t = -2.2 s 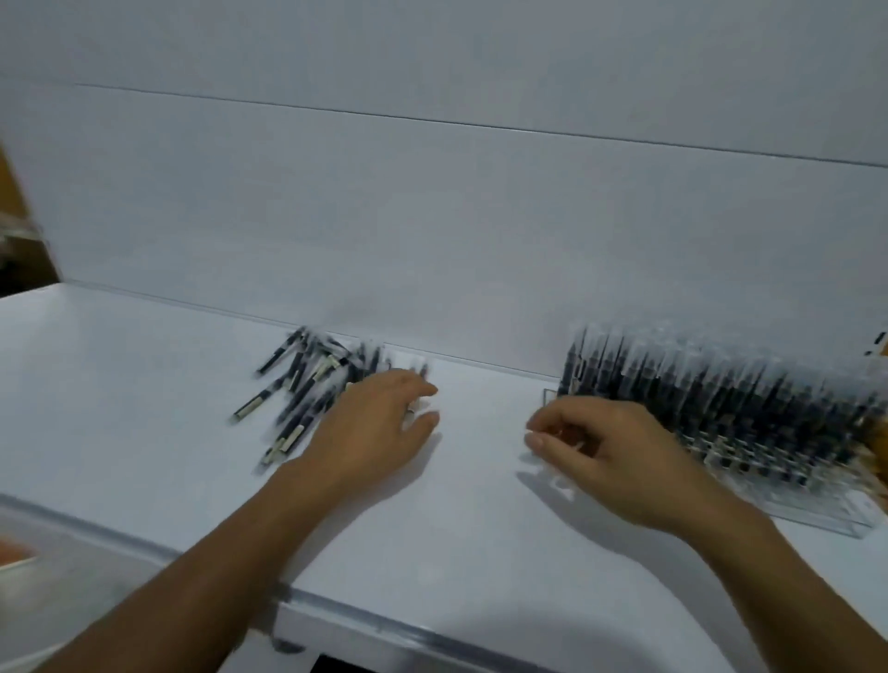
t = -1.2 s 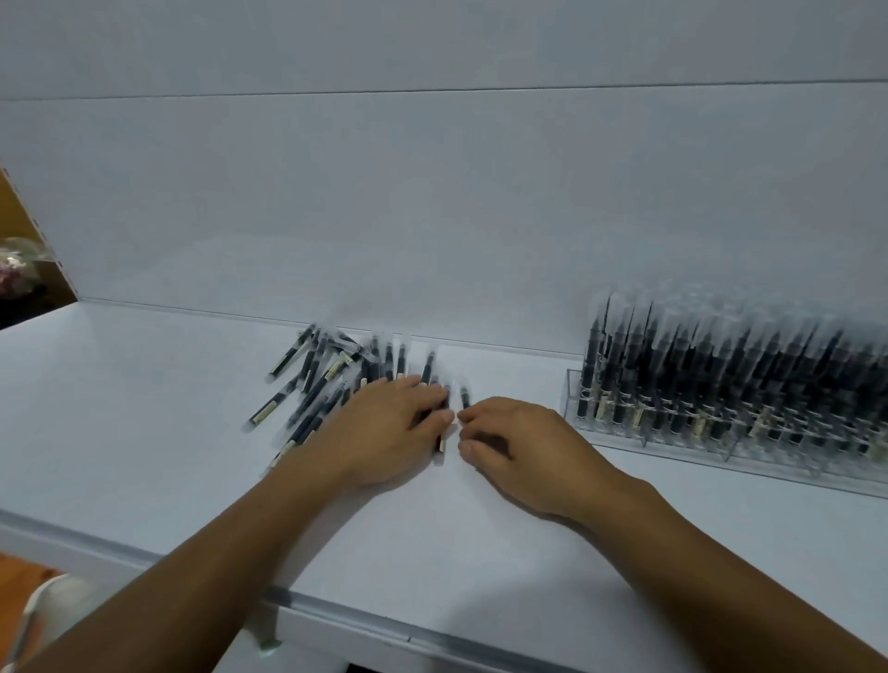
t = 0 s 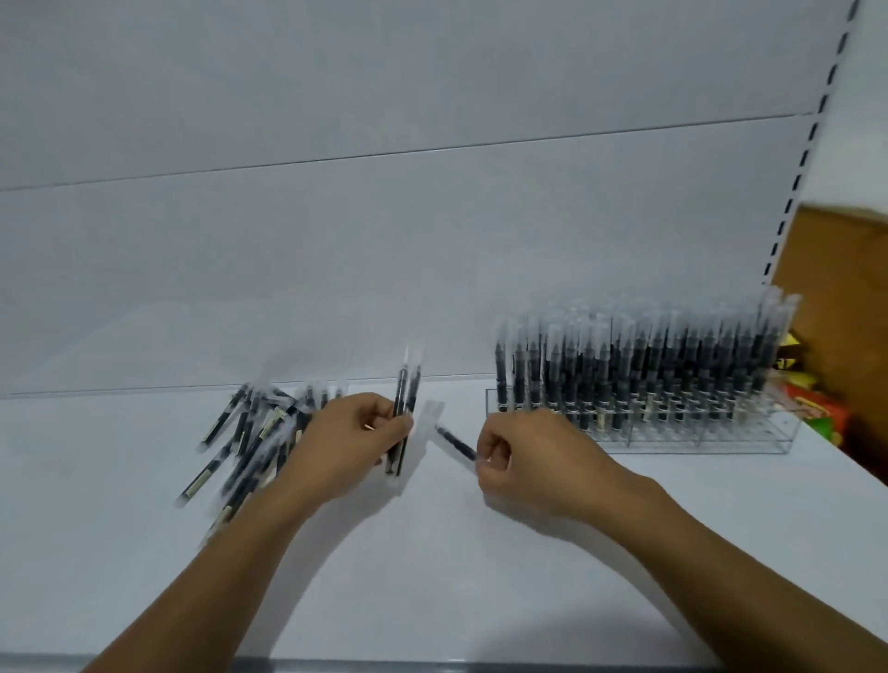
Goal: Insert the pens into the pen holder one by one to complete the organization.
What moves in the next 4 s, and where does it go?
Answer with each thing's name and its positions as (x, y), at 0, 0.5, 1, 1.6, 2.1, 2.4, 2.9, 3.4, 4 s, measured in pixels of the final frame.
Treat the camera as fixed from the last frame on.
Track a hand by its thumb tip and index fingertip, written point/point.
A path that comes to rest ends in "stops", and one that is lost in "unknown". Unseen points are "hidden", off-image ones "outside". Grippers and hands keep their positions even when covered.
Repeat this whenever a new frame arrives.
black pen with clear cap: (465, 450) (676, 392) (665, 335) (644, 372) hidden hidden hidden hidden hidden
black pen with clear cap: (408, 416) (586, 404) (620, 399) (630, 398) (631, 400) (693, 342) (667, 361) hidden hidden
black pen with clear cap: (397, 413) (573, 401) (606, 396) (615, 396) (615, 397) (610, 395) (618, 392) (623, 396) (735, 328)
left hand: (410, 416)/(394, 439) (583, 397)/(592, 395) (622, 407)/(627, 402) (636, 412)/(636, 402) (636, 414)/(634, 402) (622, 411)/(629, 400) (629, 414)/(633, 401) (635, 417)/(639, 405) (623, 435)/(620, 405)
right hand: (482, 459)/(483, 463) (675, 420)/(679, 410) (649, 350)/(651, 349) (634, 372)/(646, 382) (638, 384)/(632, 395) (693, 335)/(685, 345) (661, 357)/(666, 363) (635, 389)/(630, 388) (728, 321)/(723, 324)

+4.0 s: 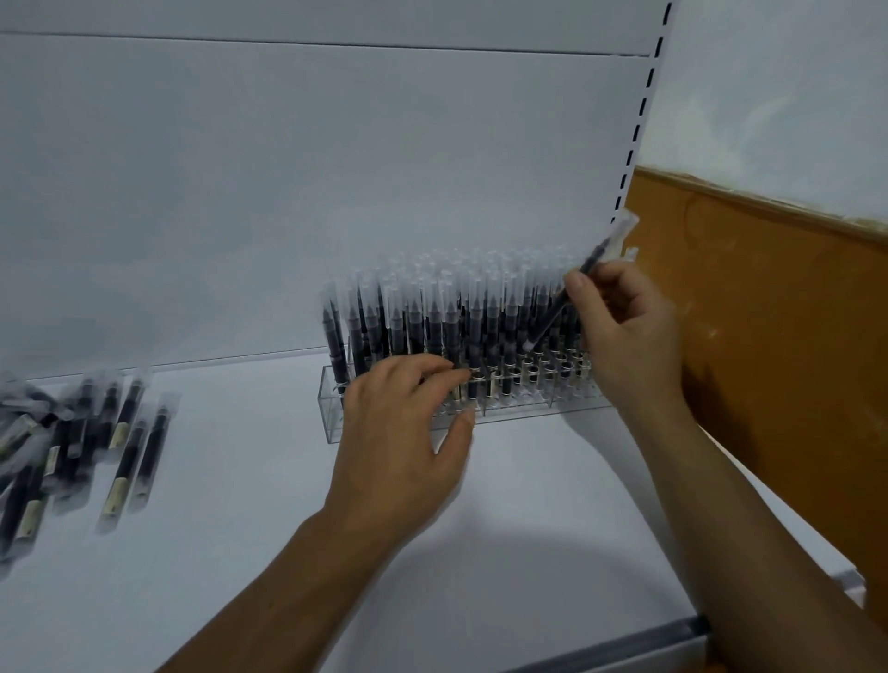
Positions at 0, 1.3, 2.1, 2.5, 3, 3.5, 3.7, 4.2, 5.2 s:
black pen with clear cap: (579, 282) (534, 329) hidden hidden hidden hidden hidden hidden hidden
black pen with clear cap: hidden hidden hidden (206, 450) (232, 484) (236, 475) (234, 453) (204, 392) (571, 286)
black pen with clear cap: hidden hidden hidden (151, 481) (175, 503) (190, 475) (189, 432) (168, 391) (507, 346)
black pen with clear cap: hidden hidden hidden (126, 444) (137, 453) (179, 468) (178, 432) (147, 398) (490, 342)
left hand: (469, 409)/(469, 373) (456, 404)/(461, 369) (112, 459)/(119, 413) (136, 489)/(155, 496) (181, 482)/(195, 494) (199, 471)/(166, 451) (169, 449)/(153, 451) (161, 395)/(175, 426) (499, 357)/(523, 364)
right hand: (573, 274)/(569, 278) (533, 323)/(547, 348) (115, 502)/(128, 478) (189, 472)/(198, 474) (193, 484)/(211, 478) (211, 468)/(214, 447) (219, 453)/(219, 420) (191, 398)/(190, 384) (560, 295)/(566, 288)

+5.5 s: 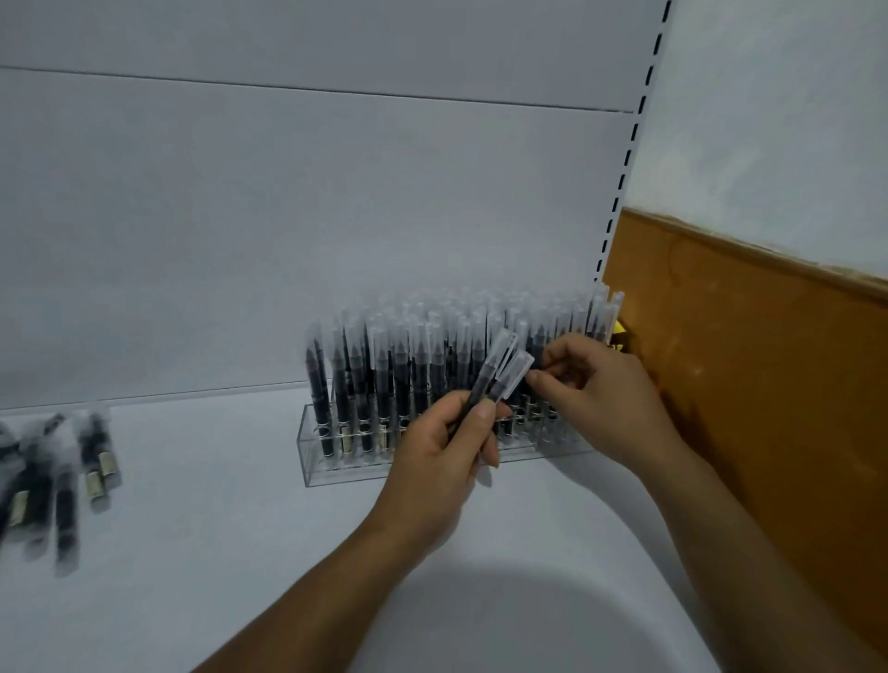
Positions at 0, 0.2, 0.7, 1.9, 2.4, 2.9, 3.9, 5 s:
black pen with clear cap: (497, 391) (498, 394) (499, 393) (569, 354) (558, 369) hidden hidden hidden
black pen with clear cap: (479, 387) (480, 391) (480, 391) (486, 393) (488, 394) (553, 369) (573, 367) hidden
left hand: (488, 404)/(511, 411) (489, 404)/(513, 413) (494, 406)/(513, 420) (500, 406)/(520, 410) (501, 405)/(519, 411) (535, 430)/(537, 390) (511, 459)/(509, 411) (23, 542)/(30, 469)
right hand: (526, 372)/(535, 368) (524, 378)/(533, 373) (510, 398)/(501, 402) (564, 349)/(569, 337) (560, 361)/(567, 370) (567, 350)/(555, 357) (565, 364)/(576, 369) (25, 536)/(67, 521)

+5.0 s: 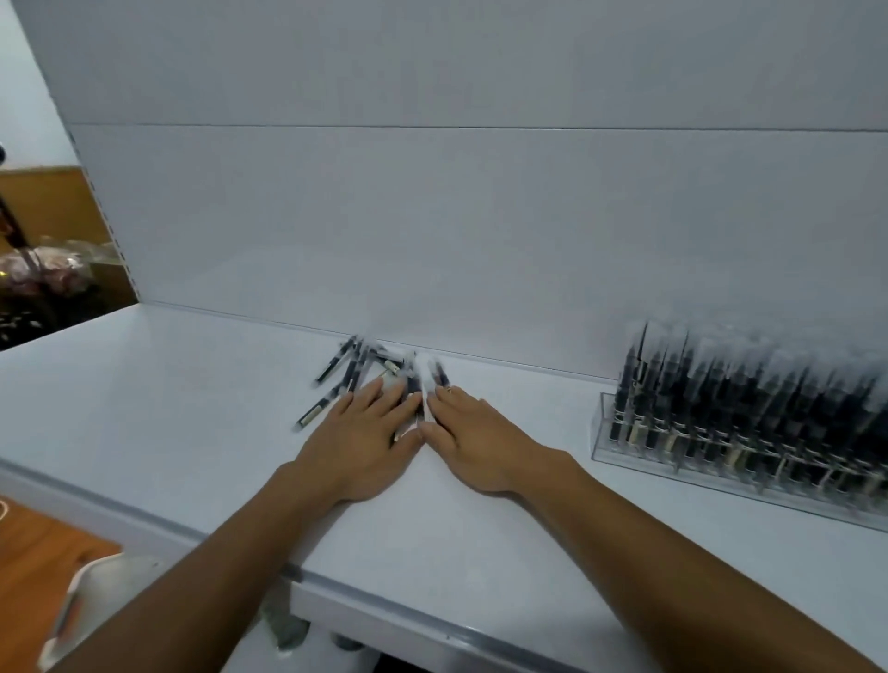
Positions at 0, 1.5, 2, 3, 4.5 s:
black pen with clear cap: (441, 377) (535, 461) (533, 437) (723, 428) outside
black pen with clear cap: hidden (487, 470) (457, 446) (667, 388) (884, 455)
black pen with clear cap: hidden (452, 434) (508, 420) (646, 385) (860, 448)
left hand: (423, 424)/(420, 381) (497, 448)/(473, 400) (460, 442)/(453, 406) (644, 405)/(666, 406) (856, 473)/(883, 471)
right hand: (427, 421)/(433, 421) (508, 456)/(526, 469) (529, 447)/(533, 430) (708, 446)/(733, 436) outside

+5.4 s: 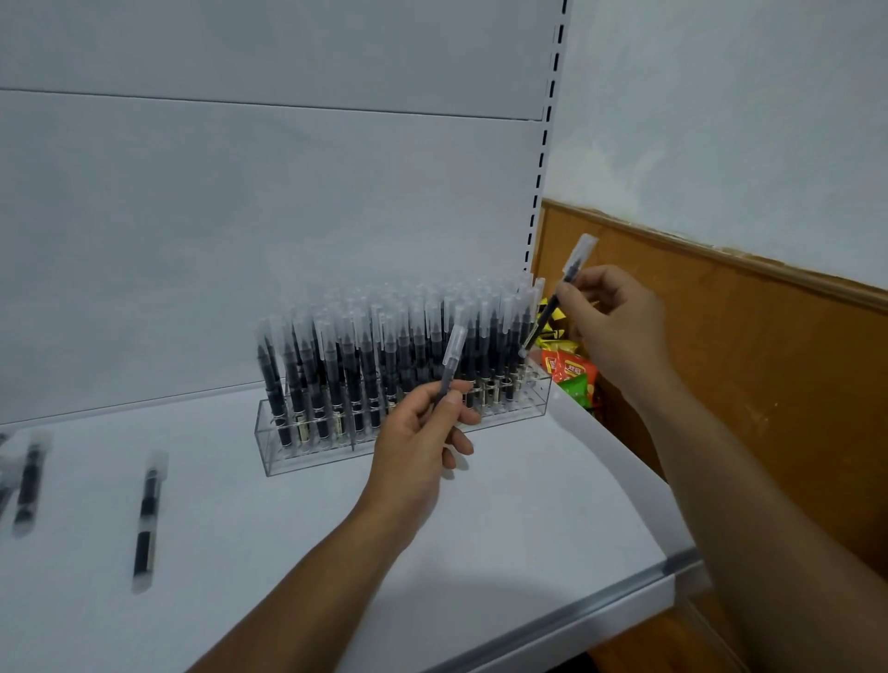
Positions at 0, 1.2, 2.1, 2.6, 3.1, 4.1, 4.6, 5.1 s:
black pen with clear cap: (447, 379) (436, 361) (272, 387) (263, 397) (264, 409) hidden hidden hidden
black pen with clear cap: (147, 523) (147, 523) hidden hidden hidden (150, 512) (152, 495) (111, 485)
black pen with clear cap: outside outside outside outside outside (34, 522) (58, 530) (99, 528)
black pen with clear cap: outside outside outside outside outside outside (5, 546) (45, 520)
left hand: (454, 395)/(471, 387) (374, 388)/(362, 412) (291, 451)/(273, 403) (283, 468)/(270, 398) (276, 471)/(266, 396) (49, 547)/(70, 533) (78, 508)/(46, 509) (73, 512)/(78, 519)
right hand: (561, 281)/(563, 285) (464, 318)/(456, 332) (262, 368)/(269, 372) (253, 369)/(268, 376) (263, 387)/(282, 392) (124, 508)/(138, 496) (134, 494)/(134, 477) (99, 494)/(102, 489)

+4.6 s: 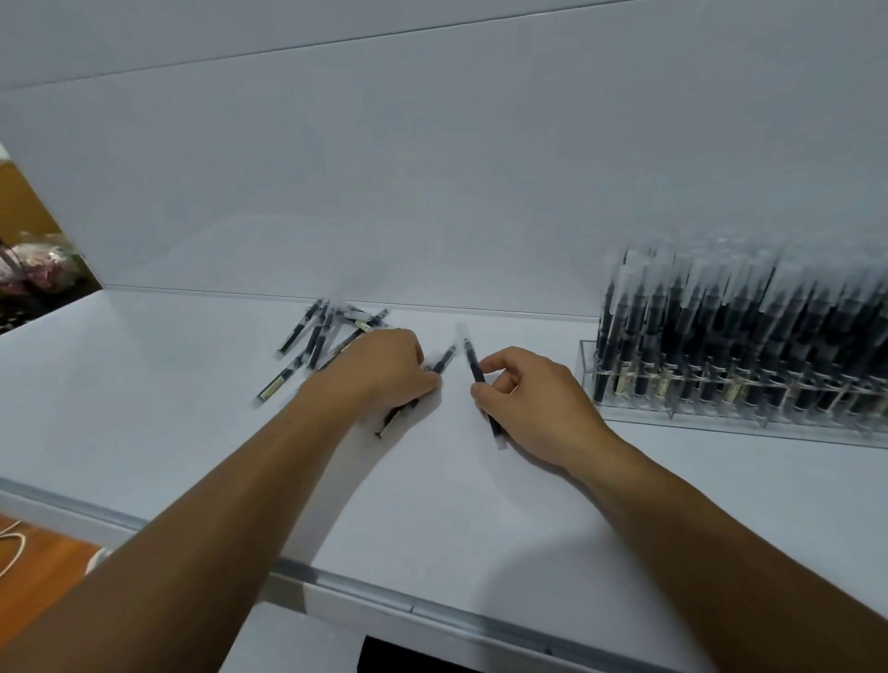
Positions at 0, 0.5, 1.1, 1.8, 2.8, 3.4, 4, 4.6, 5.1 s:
black pen with clear cap: (481, 386) (468, 367) (489, 369) (736, 266) (644, 329) hidden hidden hidden hidden
black pen with clear cap: (422, 387) (446, 396) (464, 377) (575, 308) (588, 322) (634, 328) (718, 296) (652, 341) hidden
black pen with clear cap: (411, 387) (428, 377) (453, 378) (556, 310) (565, 326) (597, 341) (573, 343) (579, 346) (614, 361)
left hand: (432, 377)/(416, 370) (433, 379)/(436, 385) (460, 370)/(448, 382) (560, 320)/(578, 316) (570, 335)/(590, 325) (605, 352)/(623, 345) (587, 332)/(609, 325) (595, 338)/(619, 337) (623, 358)/(640, 365)
right hand: (476, 380)/(475, 367) (464, 371)/(466, 368) (482, 375)/(486, 368) (706, 270)/(711, 268) (621, 331)/(651, 357) (624, 342)/(622, 368) (727, 279)/(722, 292) (644, 327)/(655, 339) (630, 347)/(616, 333)

